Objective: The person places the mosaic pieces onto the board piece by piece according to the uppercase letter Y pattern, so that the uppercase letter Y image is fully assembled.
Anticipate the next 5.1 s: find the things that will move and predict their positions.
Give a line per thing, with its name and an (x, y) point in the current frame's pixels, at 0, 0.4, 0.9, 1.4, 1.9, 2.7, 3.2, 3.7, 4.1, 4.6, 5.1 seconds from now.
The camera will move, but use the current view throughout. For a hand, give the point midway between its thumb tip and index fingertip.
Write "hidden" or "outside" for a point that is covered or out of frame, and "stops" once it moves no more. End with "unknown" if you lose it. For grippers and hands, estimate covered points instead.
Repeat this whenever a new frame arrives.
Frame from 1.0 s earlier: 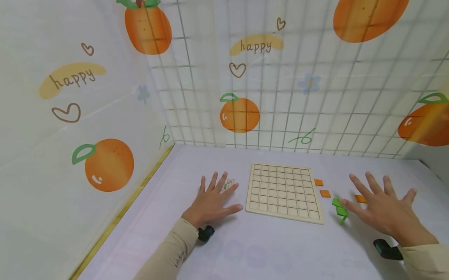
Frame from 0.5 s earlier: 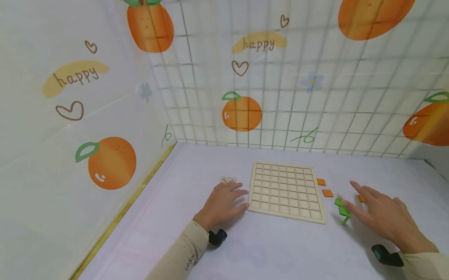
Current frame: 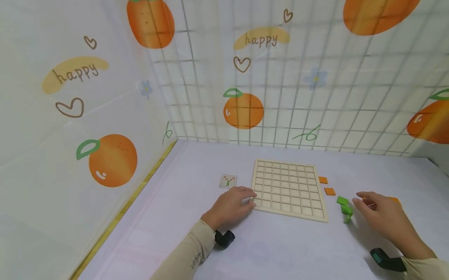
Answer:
green square mosaic tile: (347, 219) (347, 219) (347, 220) (348, 220) (349, 220) (340, 210) (326, 204) (321, 202) (319, 198) (316, 195) (304, 192)
right hand: (354, 197) (350, 205) (346, 209) (346, 211) (347, 212) (339, 204) (324, 200) (320, 197) (318, 194) (315, 191) (305, 188)

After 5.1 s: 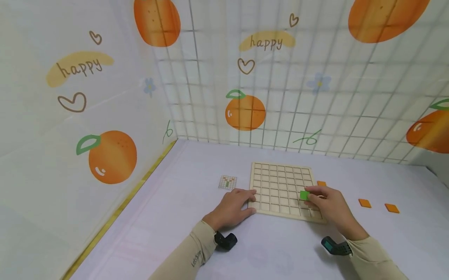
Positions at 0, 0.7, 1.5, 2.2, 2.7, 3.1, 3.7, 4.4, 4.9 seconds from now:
green square mosaic tile: (304, 195) (290, 195) (286, 196) (285, 198) stops
right hand: (305, 191) (289, 192) (286, 194) (284, 196) (284, 197) stops

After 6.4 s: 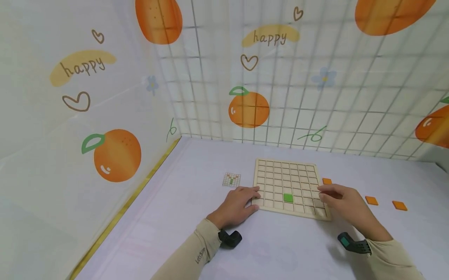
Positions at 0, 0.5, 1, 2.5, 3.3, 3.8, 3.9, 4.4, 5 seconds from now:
green square mosaic tile: (351, 212) (351, 212) (351, 212) (349, 211) (345, 204) (340, 203) (339, 203) (331, 201) (316, 192)
right hand: (316, 191) (348, 196) (349, 204) (346, 209) (341, 199) (337, 198) (336, 198) (328, 198) (315, 189)

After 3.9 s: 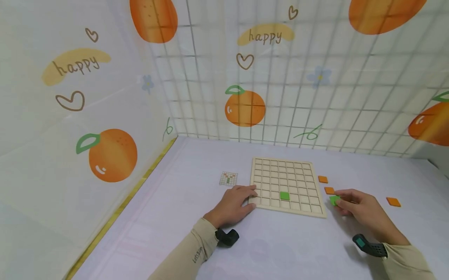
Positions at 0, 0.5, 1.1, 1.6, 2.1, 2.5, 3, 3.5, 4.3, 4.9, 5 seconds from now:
green square mosaic tile: (334, 200) (327, 198) (312, 189) (299, 186) (294, 183) (291, 183) (289, 185) stops
right hand: (332, 195) (324, 196) (311, 187) (298, 185) (292, 182) (290, 183) (288, 184) stops

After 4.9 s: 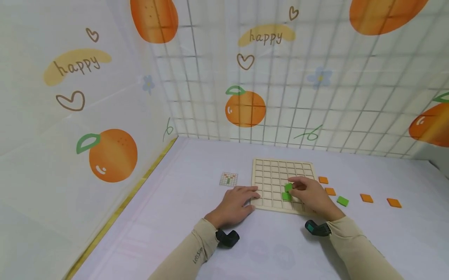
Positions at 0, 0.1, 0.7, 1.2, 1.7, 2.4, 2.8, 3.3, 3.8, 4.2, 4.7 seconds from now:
right hand: (287, 185) (287, 186) (287, 186) (286, 187) (285, 187) (285, 187) (285, 187) (285, 187) (289, 184) (302, 181) (329, 186)

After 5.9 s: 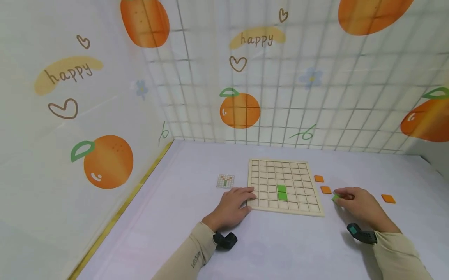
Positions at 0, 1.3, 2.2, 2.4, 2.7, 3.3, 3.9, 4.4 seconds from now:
green square mosaic tile: (336, 198) (336, 192) (330, 190) (327, 189) (322, 187) (306, 181) (297, 179) (291, 177)
right hand: (333, 196) (334, 189) (328, 188) (325, 186) (319, 185) (305, 178) (296, 177) (290, 174)

